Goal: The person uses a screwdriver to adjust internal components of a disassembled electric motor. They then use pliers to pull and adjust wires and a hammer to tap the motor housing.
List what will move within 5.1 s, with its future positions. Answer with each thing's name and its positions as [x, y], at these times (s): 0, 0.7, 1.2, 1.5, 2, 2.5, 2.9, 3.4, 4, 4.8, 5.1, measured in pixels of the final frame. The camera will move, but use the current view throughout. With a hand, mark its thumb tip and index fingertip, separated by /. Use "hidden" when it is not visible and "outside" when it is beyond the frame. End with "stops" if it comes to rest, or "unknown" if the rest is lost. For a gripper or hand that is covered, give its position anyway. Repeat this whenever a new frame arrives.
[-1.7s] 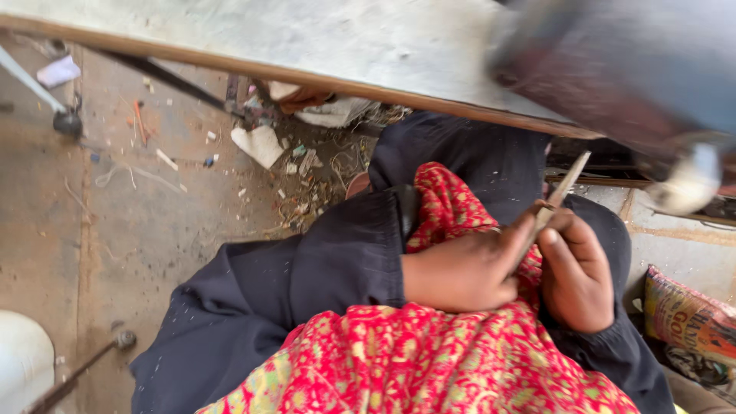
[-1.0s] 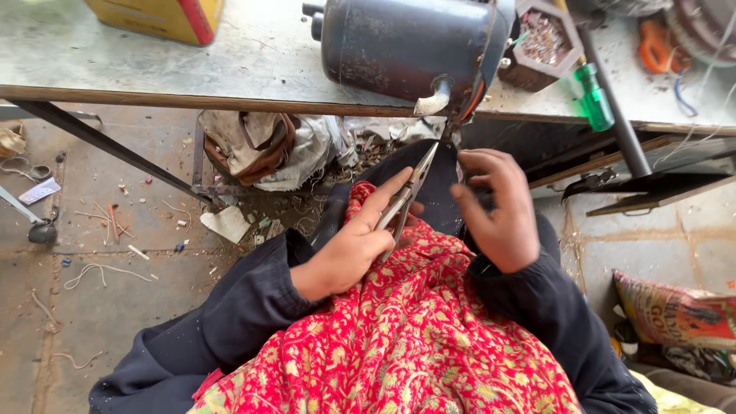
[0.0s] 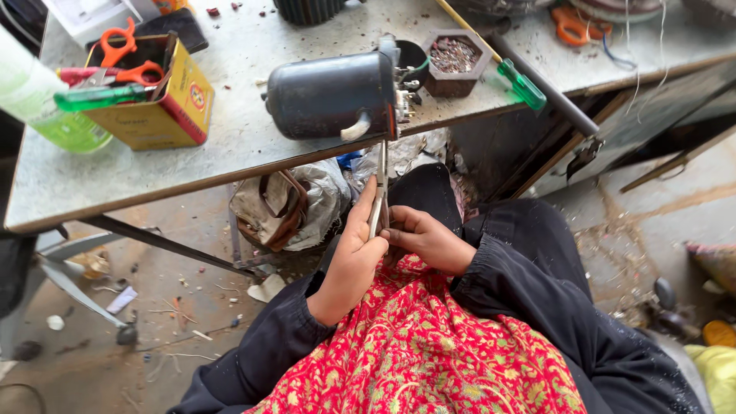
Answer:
metal needle-nose pliers: [381, 191] [369, 186] [360, 195] [361, 195] [371, 203] [384, 192] [374, 186] [376, 181] [364, 187] stops
long yellow screwdriver with green handle: [474, 37] [474, 37] [474, 37] [474, 37] [474, 37] [474, 37] [474, 37] [474, 37] [474, 37] [447, 30] [448, 31]
left hand: [382, 243]/[373, 179] [380, 224]/[369, 176] [370, 212]/[382, 199] [365, 214]/[379, 203] [375, 222]/[384, 201] [379, 219]/[388, 189] [379, 220]/[374, 170] [382, 210]/[377, 165] [381, 207]/[387, 190] [381, 214]/[376, 180] [380, 216]/[368, 181]
right hand: [386, 230]/[373, 225] [373, 233]/[360, 229] [394, 246]/[402, 240] [469, 176]/[466, 164] [389, 243]/[382, 232] [397, 227]/[388, 220] [387, 224]/[377, 225] [388, 217]/[376, 215] [376, 224]/[362, 217] [502, 105]/[506, 67] [503, 81]/[509, 64]

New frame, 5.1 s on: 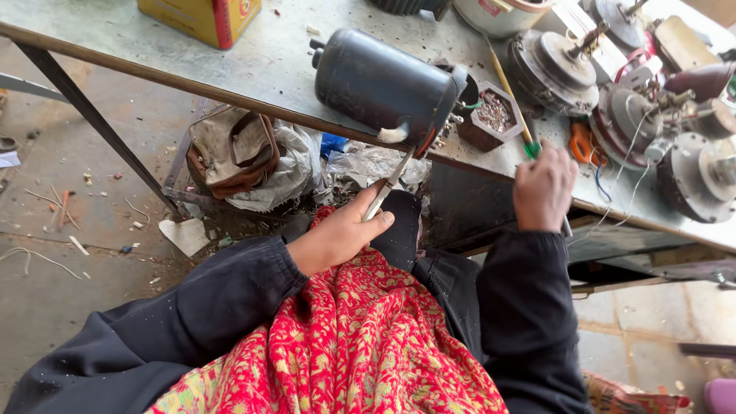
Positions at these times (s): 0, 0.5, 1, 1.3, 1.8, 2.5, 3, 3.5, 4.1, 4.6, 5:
metal needle-nose pliers: [388, 187] [388, 186] [379, 171] [373, 170] [364, 162] [345, 157] [340, 159] [329, 158] [323, 165] stops
long yellow screwdriver with green handle: [509, 94] [443, 144] [426, 161] [468, 170] [453, 230] [443, 223] [431, 223] [418, 234] [425, 240] [426, 243] [425, 248]
dark blue cylindrical motor housing: [386, 89] [386, 89] [386, 89] [370, 87] [369, 83] [347, 87] [347, 87] [354, 107] [351, 115] [349, 117] [347, 120]
left hand: [391, 216]/[389, 180] [398, 207]/[399, 181] [380, 185]/[384, 175] [374, 183]/[379, 173] [358, 177]/[374, 171] [343, 170]/[348, 157] [345, 178]/[342, 157] [324, 171]/[323, 177] [313, 168]/[322, 191] stops
right hand: [530, 159]/[541, 147] [399, 238]/[410, 214] [385, 252]/[390, 233] [448, 274]/[449, 251] [470, 323]/[471, 291] [476, 311]/[470, 274] [464, 306]/[456, 269] [467, 317]/[453, 282] [486, 307]/[459, 288] [490, 310]/[461, 293] [490, 312]/[461, 295]

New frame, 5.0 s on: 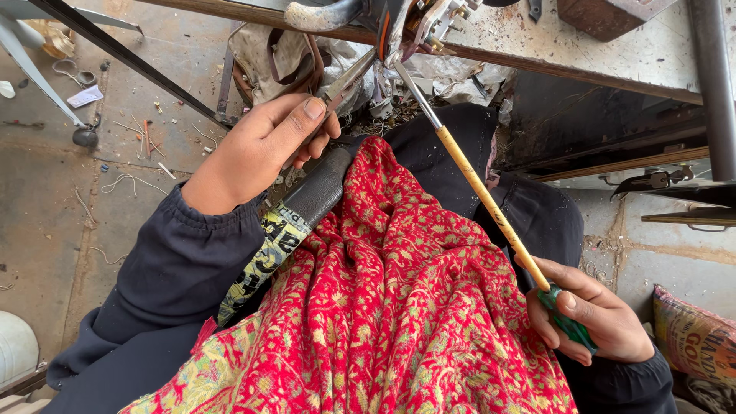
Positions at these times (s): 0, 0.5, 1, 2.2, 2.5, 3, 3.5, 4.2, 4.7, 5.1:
metal needle-nose pliers: [330, 97] [326, 105] [314, 115] [337, 29] [336, 40] [341, 70] [356, 83] [376, 94] [402, 109] [398, 109]
long yellow screwdriver with green handle: [484, 197] [500, 193] [529, 195] [520, 151] [535, 142] [519, 154] [507, 163] [527, 176] [557, 185] [547, 179]
dark blue cylindrical motor housing: [359, 9] [353, 8] outside outside stops
left hand: [314, 106]/[333, 137] [320, 118]/[327, 146] [319, 139]/[313, 148] [340, 60]/[353, 38] [339, 69]/[356, 46] [344, 99]/[364, 76] [354, 114]/[375, 90] [375, 121]/[397, 101] [397, 134]/[419, 116] [390, 135]/[410, 122]
right hand: [568, 290]/[528, 260] [593, 281]/[545, 255] [645, 315]/[621, 265] [546, 272]/[550, 224] [548, 266]/[559, 216] [535, 274]/[544, 224] [526, 283]/[538, 231] [532, 298]/[552, 247] [548, 309]/[572, 258] [539, 300]/[566, 253]

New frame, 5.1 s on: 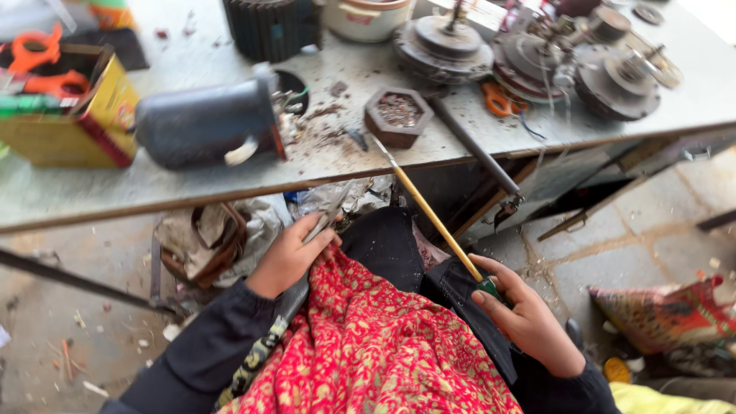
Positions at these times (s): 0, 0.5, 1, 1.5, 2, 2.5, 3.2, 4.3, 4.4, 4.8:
metal needle-nose pliers: [328, 216] [320, 217] [325, 219] [325, 221] [332, 217] [330, 209] [327, 201] [376, 232] [394, 245] [417, 253]
long yellow screwdriver with green handle: [435, 219] [453, 208] [451, 202] [449, 206] [448, 213] [420, 227] [378, 110] [357, 110] stops
dark blue cylindrical motor housing: [209, 124] [209, 124] [209, 124] [209, 124] [209, 124] [209, 124] [209, 124] [209, 124] [209, 124] [247, 97]
left hand: [329, 234]/[339, 221] [321, 231]/[332, 220] [324, 234]/[334, 222] [327, 233]/[338, 220] [335, 230]/[345, 215] [322, 214]/[343, 208] [320, 214]/[345, 208] [277, 202]/[284, 186] [258, 192]/[228, 142] [285, 127]/[236, 65]
right hand: [473, 295]/[475, 258] [485, 291]/[486, 249] [486, 287]/[488, 243] [484, 291]/[485, 247] [490, 296]/[487, 256] [465, 302]/[461, 265] [408, 172]/[404, 139] [380, 249]/[367, 253] [397, 261]/[384, 260] [420, 268]/[408, 276]

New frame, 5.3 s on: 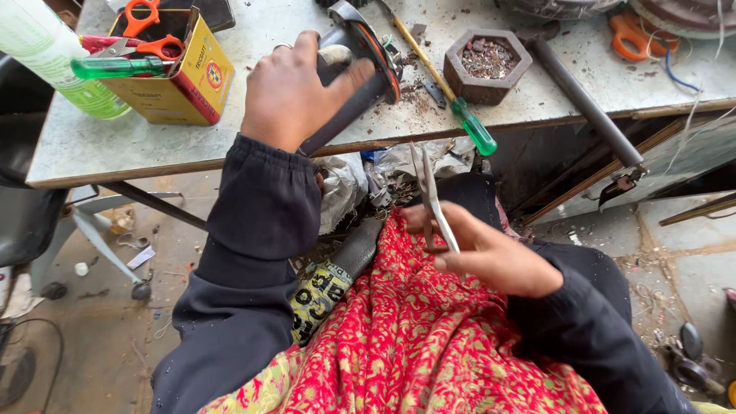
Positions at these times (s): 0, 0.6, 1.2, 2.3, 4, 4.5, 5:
metal needle-nose pliers: [430, 198] [406, 137] [418, 149] [427, 163] [431, 149] [427, 143] [436, 145]
dark blue cylindrical motor housing: [331, 83] [325, 88] [317, 112] [343, 87] [339, 109] stops
left hand: [372, 76]/[310, 46] [368, 127]/[319, 31] [336, 100]/[321, 45] [365, 96]/[344, 64] [373, 125]/[344, 79] unknown
right hand: [437, 263]/[411, 215] [420, 184]/[402, 163] [435, 152]/[433, 176] [431, 183]/[425, 172] [450, 178]/[431, 155] [448, 166]/[429, 151] [475, 151]/[429, 161]

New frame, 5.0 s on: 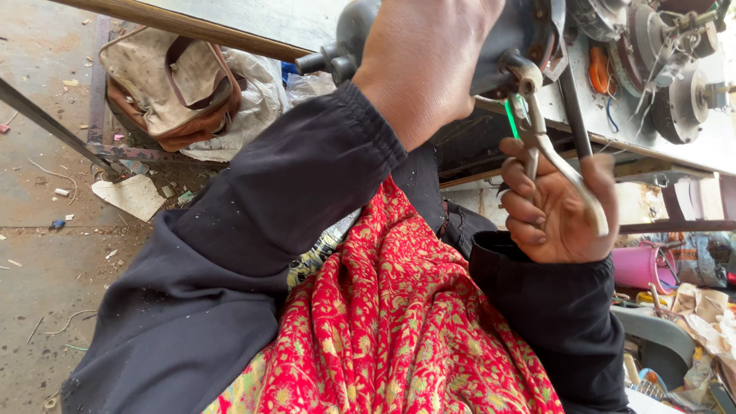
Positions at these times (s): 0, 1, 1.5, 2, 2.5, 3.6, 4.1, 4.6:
metal needle-nose pliers: [537, 138] [560, 151] [541, 127] [461, 158] [515, 195] [633, 110] [615, 84] [615, 84]
long yellow screwdriver with green handle: [507, 103] [507, 103] [507, 103] [507, 103] [507, 103] [507, 103] [507, 103] [532, 65]
dark blue cylindrical motor housing: [454, 40] [481, 40] [451, 48] [454, 62] [470, 50] [520, 18] [491, 30] outside
left hand: [452, 80]/outside [483, 90]/outside [465, 92]/[470, 28] [475, 99]/[448, 63] [488, 80]/[457, 5] [578, 19]/outside outside outside
right hand: [599, 168]/[508, 148] [562, 172]/[517, 147] [534, 139]/[511, 152] [456, 168]/[452, 177] [503, 211]/[482, 196] [602, 114]/[625, 116] [578, 110]/[583, 114] [553, 168]/[565, 139]

